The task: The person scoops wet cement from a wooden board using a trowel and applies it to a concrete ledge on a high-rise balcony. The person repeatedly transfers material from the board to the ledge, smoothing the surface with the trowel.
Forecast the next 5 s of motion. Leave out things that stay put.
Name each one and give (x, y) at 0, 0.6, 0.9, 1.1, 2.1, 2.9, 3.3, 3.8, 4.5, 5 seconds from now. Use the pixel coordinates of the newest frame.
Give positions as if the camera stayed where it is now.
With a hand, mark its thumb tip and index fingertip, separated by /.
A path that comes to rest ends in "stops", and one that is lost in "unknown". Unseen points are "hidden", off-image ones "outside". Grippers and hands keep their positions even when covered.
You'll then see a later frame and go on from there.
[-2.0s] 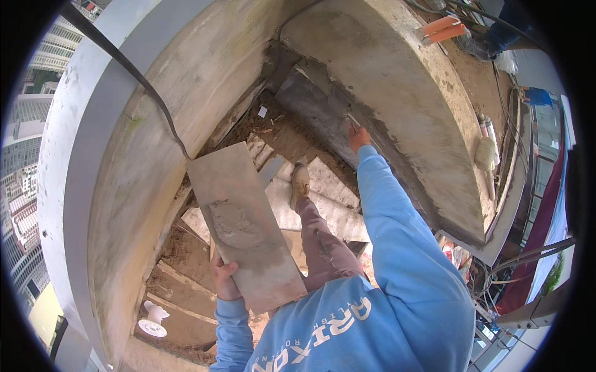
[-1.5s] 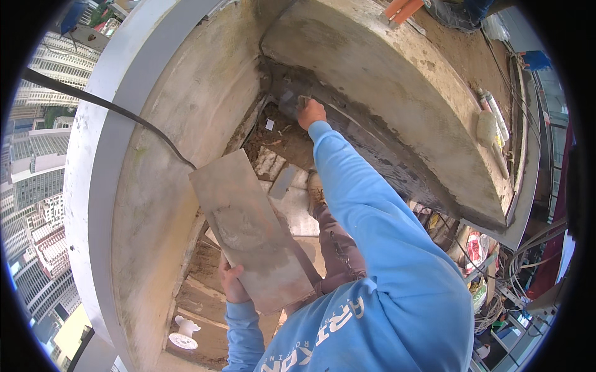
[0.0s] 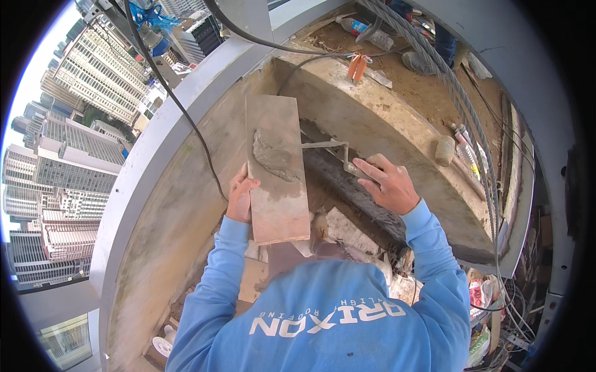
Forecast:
rectangular wooden mortar board: (277, 169) (292, 187) (261, 211) (258, 224) (258, 225) (254, 226) (267, 214) (303, 197) (256, 192) (242, 228)
pointed steel trowel: (331, 149) (340, 124) (344, 152) (340, 157) (341, 161) (363, 179) (382, 195) (363, 166) (346, 170) (301, 138)
left hand: (257, 184)/(264, 157) (274, 215)/(274, 186) (247, 231)/(246, 209) (247, 244)/(244, 226) (245, 245)/(243, 226) (241, 245)/(236, 224) (251, 229)/(252, 209) (285, 204)/(292, 187) (235, 205)/(238, 183) (226, 248)/(226, 229)
right hand: (362, 184)/(356, 162) (345, 147)/(351, 133) (356, 169)/(361, 160) (349, 169)/(355, 163) (344, 176)/(350, 175) (362, 189)/(366, 192) (379, 206)/(384, 207) (383, 187)/(377, 195) (365, 181)/(369, 186) (306, 144)/(309, 146)

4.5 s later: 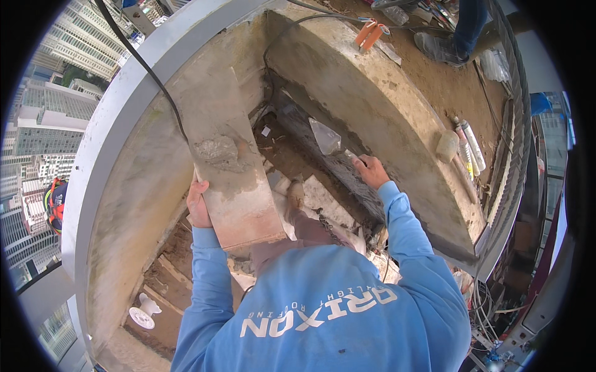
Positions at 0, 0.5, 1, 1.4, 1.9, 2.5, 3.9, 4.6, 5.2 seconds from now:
rectangular wooden mortar board: (230, 167) (212, 206) (207, 190) (224, 184) (233, 175) (261, 148) (183, 170) (201, 222) (212, 205)
pointed steel trowel: (333, 144) (287, 102) (351, 154) (370, 180) (376, 196) (354, 148) (327, 113) (300, 103) (325, 88)
left hand: (204, 183)/(210, 155) (194, 231)/(195, 206) (183, 210)/(188, 191) (197, 203)/(203, 182) (204, 192)/(213, 170) (225, 157)/(240, 123) (159, 199)/(165, 166) (193, 245)/(190, 227) (198, 231)/(197, 206)
right hand: (353, 161)/(357, 166) (291, 109)/(294, 111) (351, 167)/(357, 172) (370, 193)/(374, 196) (374, 212)/(377, 215) (356, 192)/(370, 181) (331, 134)/(342, 127) (304, 112)/(311, 114) (330, 88)/(328, 96)

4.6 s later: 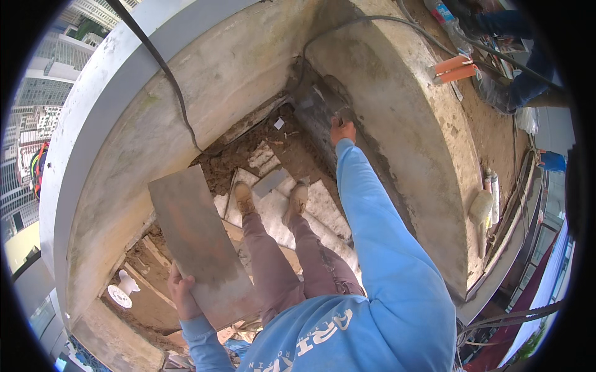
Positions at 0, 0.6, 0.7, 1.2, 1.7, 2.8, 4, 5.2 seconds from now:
rectangular wooden mortar board: (200, 248) (218, 239) (221, 237) (209, 235) (206, 247) (223, 236) (300, 195) (153, 322)
pointed steel trowel: (331, 107) (373, 104) (378, 108) (339, 116) (373, 99) (374, 108) (378, 174) (328, 222)
left hand: (190, 278)/(186, 250) (199, 273)/(197, 236) (203, 268)/(200, 232) (193, 264)/(190, 230) (190, 279)/(186, 243) (204, 264)/(202, 229) (259, 205)/(281, 166) (156, 347)/(155, 322)
right hand: (333, 119)/(340, 122) (380, 106)/(373, 113) (389, 118)/(382, 124) (341, 133)/(349, 133) (376, 106)/(374, 115) (370, 119)/(371, 123) (418, 192)/(391, 215) (339, 248)/(344, 231)

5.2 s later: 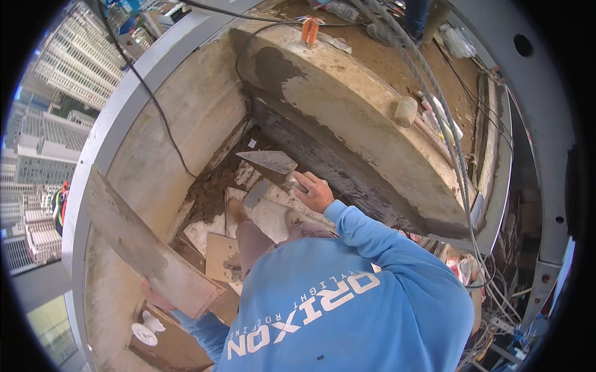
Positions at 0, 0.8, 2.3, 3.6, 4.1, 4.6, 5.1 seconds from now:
rectangular wooden mortar board: (144, 249) (214, 368) (296, 289) (289, 307) (250, 368) outside outside
pointed steel trowel: (276, 166) (236, 229) (475, 186) (473, 186) hidden hidden hidden
smartphone: (477, 208) (477, 208) (477, 208) (462, 229) (315, 304) (306, 349) (307, 347)
left hand: (143, 277)/(146, 252) outside (282, 309)/(288, 287) (274, 329)/(275, 309) outside/(239, 369) outside outside
right hand: (296, 190)/(294, 173) (261, 237)/(255, 226) (474, 183)/(469, 179) (466, 231)/(459, 223) (313, 313)/(307, 305) (309, 356)/(302, 342) (311, 352)/(306, 337)

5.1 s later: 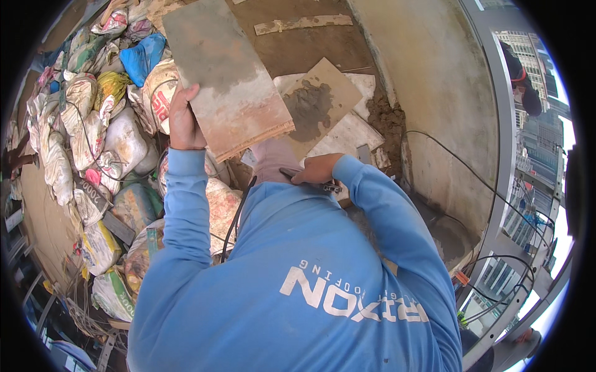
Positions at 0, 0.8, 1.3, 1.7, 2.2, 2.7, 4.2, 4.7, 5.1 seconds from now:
rectangular wooden mortar board: (228, 78) (258, 100) (283, 97) (290, 80) (333, 51) (411, 116) (229, 105) (254, 99) (330, 89)
pointed steel trowel: hidden hidden hidden hidden hidden (355, 346) (299, 113) (315, 113) (348, 103)
smartphone: (293, 175) (293, 198) (296, 199) (275, 189) hidden hidden hidden hidden hidden
left hand: (195, 85)/(202, 65) (229, 97)/(234, 81) (255, 87)/(261, 70) (263, 79)/(269, 65) (320, 42)/(322, 52) (411, 108)/(405, 107) (225, 111)/(222, 106) (248, 105)/(243, 101) (317, 98)/(319, 84)
right hand: (293, 181)/(315, 183) (292, 204)/(305, 203) (296, 210)/(303, 189) (308, 180)/(315, 171) (354, 224)/(354, 229) (370, 339)/(368, 348) (296, 112)/(297, 116) (313, 114)/(312, 117) (349, 121)/(352, 115)

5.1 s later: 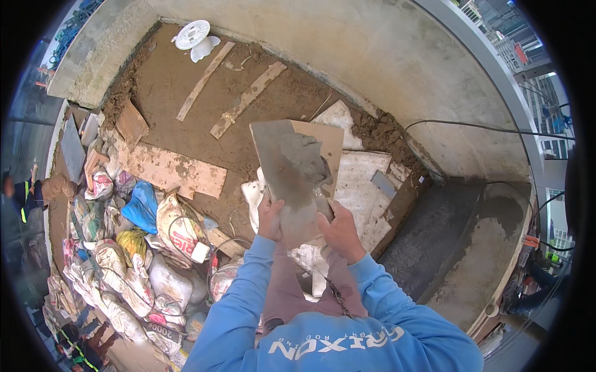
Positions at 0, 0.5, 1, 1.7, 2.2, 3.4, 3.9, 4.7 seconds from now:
rectangular wooden mortar board: (289, 181) (345, 185) (384, 242) (374, 302) (389, 299) (349, 276) (378, 224) (498, 232)
pointed steel trowel: (315, 181) (402, 262) (501, 308) (445, 193) (419, 153) (441, 204) (489, 255) (523, 253)
left hand: (281, 202)/(277, 182) (320, 211)/(326, 171) (360, 270)/(369, 214) (317, 305)/(360, 280) (326, 313)/(367, 276) (290, 296)/(314, 221) (319, 274)/(347, 185) (463, 277)/(482, 229)
right hand: (319, 214)/(321, 201) (376, 322)/(400, 279) (423, 362)/(460, 328) (454, 241)/(471, 222) (403, 208)/(415, 192) (474, 234)/(460, 223) (467, 301)/(477, 283) (502, 279)/(518, 270)

